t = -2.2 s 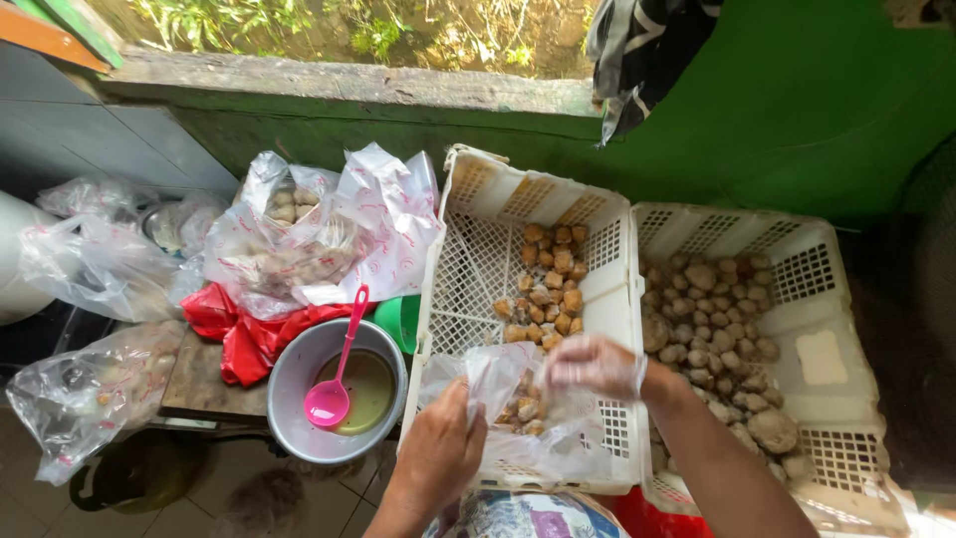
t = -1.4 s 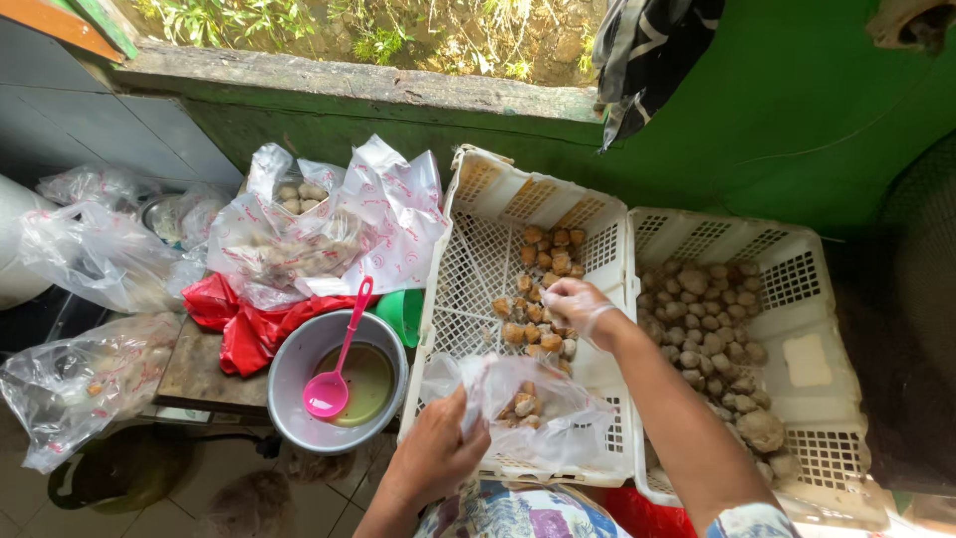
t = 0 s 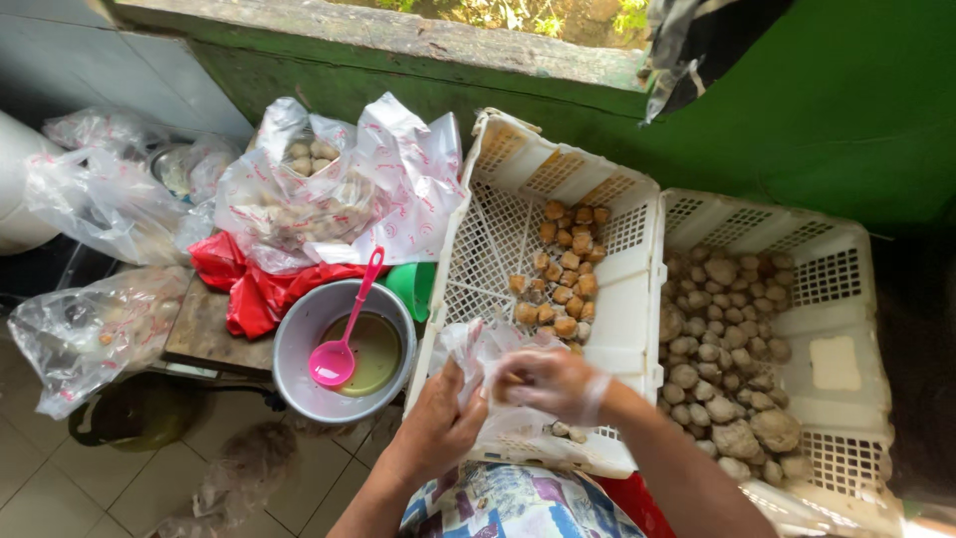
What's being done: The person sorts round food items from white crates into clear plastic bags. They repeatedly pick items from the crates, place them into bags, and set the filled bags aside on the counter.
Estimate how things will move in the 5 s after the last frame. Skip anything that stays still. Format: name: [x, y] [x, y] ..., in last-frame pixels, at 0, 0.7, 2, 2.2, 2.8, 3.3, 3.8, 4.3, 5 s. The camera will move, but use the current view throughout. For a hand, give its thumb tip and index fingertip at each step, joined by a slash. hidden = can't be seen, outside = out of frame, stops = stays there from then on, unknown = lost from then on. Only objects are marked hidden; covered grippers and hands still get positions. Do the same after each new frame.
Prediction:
clear plastic bag of fried pieces: [505, 389] [517, 388] [518, 394] [506, 394] [495, 388] [490, 389] [522, 404] [526, 407] [512, 414]
golden fried piece: hidden hidden [566, 295] [566, 367] hidden hidden hidden hidden hidden
golden fried piece: hidden hidden hidden hidden [533, 291] [541, 323] hidden hidden hidden
golden fried piece: hidden hidden hidden hidden hidden hidden hidden [532, 322] [520, 409]
left hand: [479, 398]/[472, 324] [468, 414]/[462, 373] [469, 424]/[472, 354] [471, 424]/[470, 348] [469, 424]/[457, 341] [469, 426]/[456, 344] [472, 441]/[489, 407] [478, 440]/[496, 394] [478, 422]/[492, 390]
right hand: [513, 389]/[504, 385] [531, 298]/[536, 284] [570, 303]/[569, 290] [558, 367]/[539, 351] [529, 296]/[528, 278] [538, 331]/[529, 321] [574, 459]/[574, 446] [548, 326]/[535, 311] [533, 423]/[522, 408]

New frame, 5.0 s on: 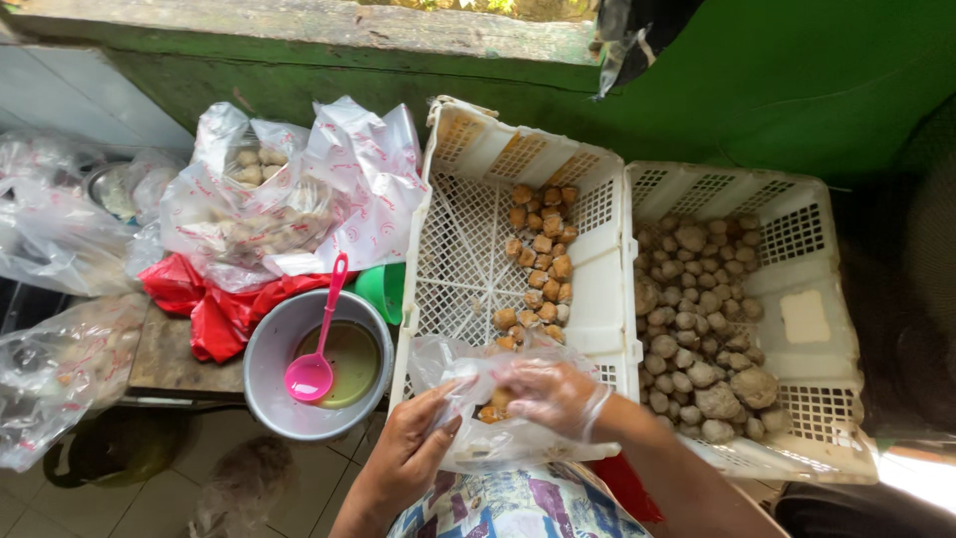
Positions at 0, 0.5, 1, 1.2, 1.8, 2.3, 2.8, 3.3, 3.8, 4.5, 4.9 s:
clear plastic bag of fried pieces: [493, 407] [506, 398] [504, 407] [501, 405] [507, 405] [505, 400] [504, 408] [508, 404] [508, 401] [518, 413] [495, 407]
golden fried piece: hidden hidden [538, 286] [556, 375] hidden hidden hidden hidden hidden hidden hidden
golden fried piece: hidden hidden hidden hidden [544, 261] [547, 295] hidden hidden hidden hidden hidden
golden fried piece: hidden hidden hidden hidden hidden hidden hidden [533, 297] [547, 370] hidden hidden
left hand: [459, 420]/[471, 384] [446, 405]/[467, 400] [447, 409]/[462, 371] [447, 411]/[460, 371] [436, 405]/[448, 405] [444, 409]/[454, 393] [432, 434]/[449, 400] [448, 406]/[471, 397] [480, 428]/[460, 338] [462, 491]/[490, 491] [448, 450]/[433, 440]
right hand: [517, 411]/[504, 397] [537, 304]/[529, 295] [535, 297]/[531, 289] [552, 383]/[532, 375] [549, 264]/[544, 256] [553, 300]/[545, 290] [540, 307]/[535, 300] [543, 316]/[540, 308] [548, 383]/[540, 356] [571, 328]/[569, 334] [516, 325]/[510, 311]

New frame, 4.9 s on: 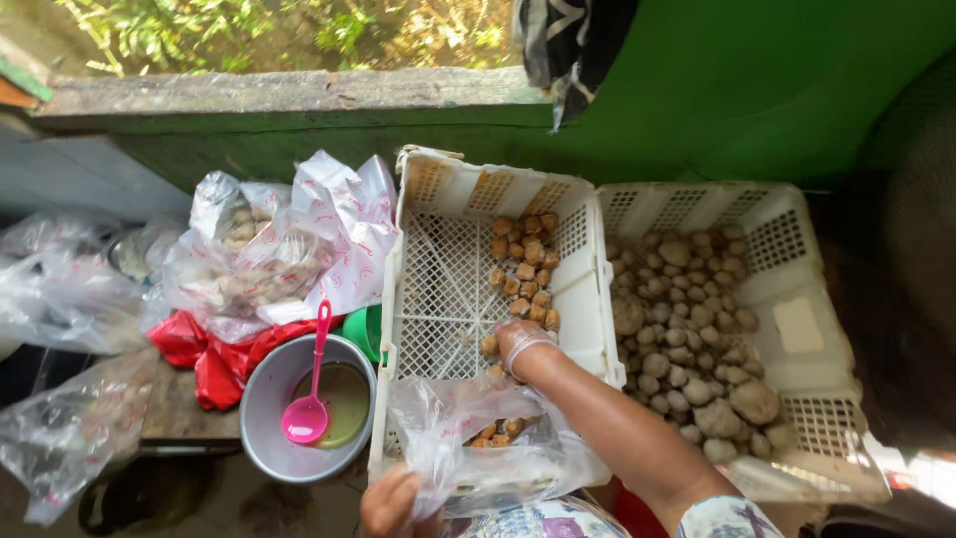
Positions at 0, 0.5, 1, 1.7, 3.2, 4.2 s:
clear plastic bag of fried pieces: [485, 438] [465, 441] [493, 425] [492, 425] [467, 437] [468, 437]
golden fried piece: hidden hidden [503, 334] [515, 383] hidden hidden
left hand: [441, 484]/[424, 475] [435, 461]/[424, 427] [455, 467]/[461, 427] [443, 411]/[444, 382] [438, 433]/[433, 405] [418, 520]/[433, 487]
right hand: [513, 351]/[507, 338] [495, 443]/[480, 432] [500, 348]/[502, 329] [513, 380]/[502, 370] [501, 409]/[492, 403] [515, 399]/[491, 379]

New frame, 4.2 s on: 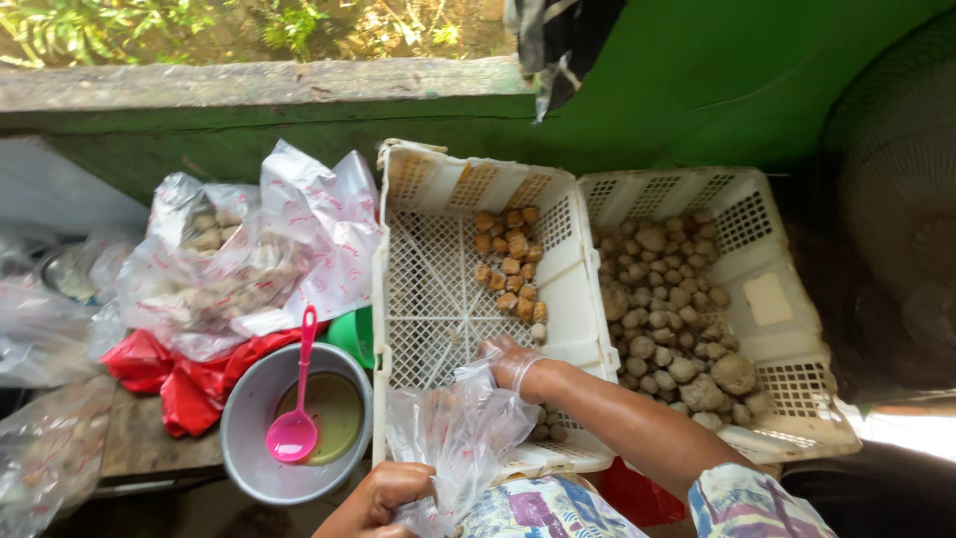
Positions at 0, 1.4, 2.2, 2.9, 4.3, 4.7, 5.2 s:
clear plastic bag of fried pieces: [460, 436] [453, 430] [453, 410] [408, 358] [393, 386] [394, 386] [418, 388]
left hand: [416, 527]/[429, 491] [403, 523]/[423, 496] [415, 400]/[431, 388] [357, 355]/[359, 342] [324, 388]/[333, 376] [322, 392]/[330, 380] [366, 393]/[375, 384]
right hand: [500, 394]/[475, 376] [514, 383]/[502, 376] [451, 415]/[428, 387] [510, 398]/[485, 374] [505, 426]/[493, 424] [502, 407]/[494, 407] [514, 394]/[498, 381]

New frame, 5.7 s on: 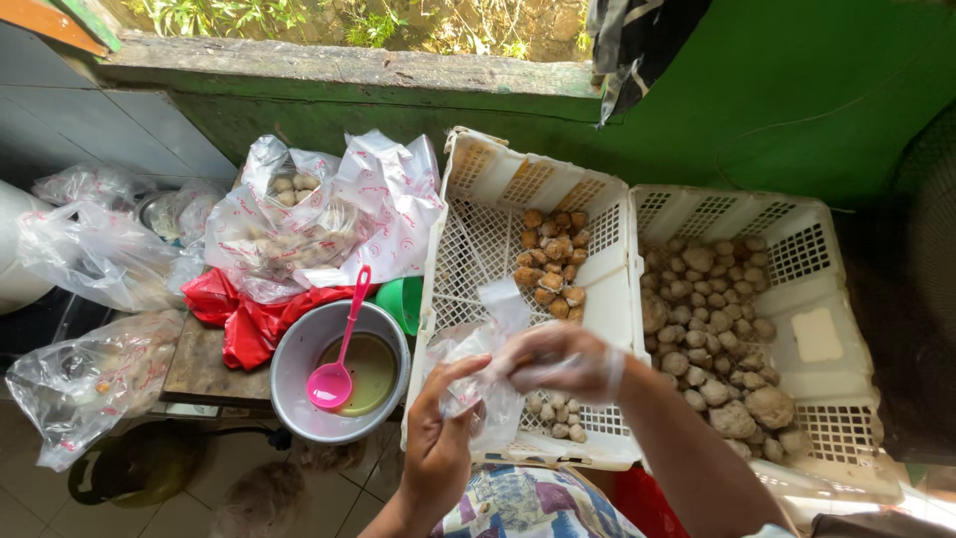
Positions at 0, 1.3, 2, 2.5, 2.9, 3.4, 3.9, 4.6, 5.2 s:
clear plastic bag of fried pieces: [478, 374] [512, 397] [513, 389] stops
left hand: [470, 403]/[485, 369] [457, 377]/[471, 377] [462, 365]/[473, 351] [445, 360]/[463, 352] stops
right hand: [516, 380]/[507, 376] [552, 334]/[544, 332] [556, 268]/[545, 257] [518, 287]/[517, 283] [526, 298]/[520, 290] [520, 333]/[518, 331] [534, 275]/[533, 264] [545, 365]/[538, 361] [524, 296]/[513, 289]

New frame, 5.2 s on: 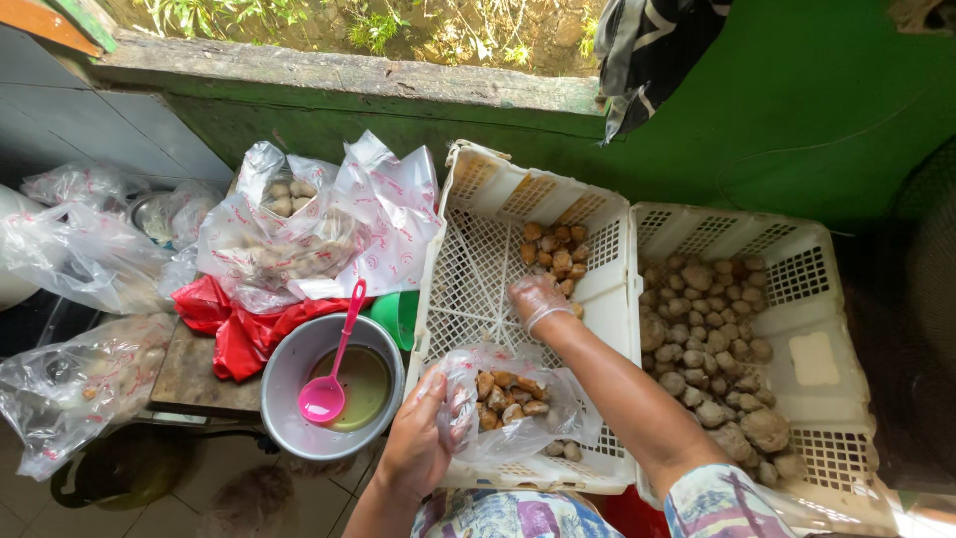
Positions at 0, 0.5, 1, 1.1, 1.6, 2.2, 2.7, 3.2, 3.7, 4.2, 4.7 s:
golden fried piece: hidden hidden hidden hidden hidden hidden hidden hidden hidden [542, 302] [559, 367]
right hand: [523, 307]/[511, 299] [523, 391]/[507, 377] [537, 294]/[538, 275] [537, 282]/[541, 264] [551, 276]/[548, 261] [541, 290]/[532, 273] [540, 333]/[535, 323] [561, 314]/[556, 309] [563, 359]/[555, 348] [549, 314]/[547, 307] [551, 367]/[537, 353]

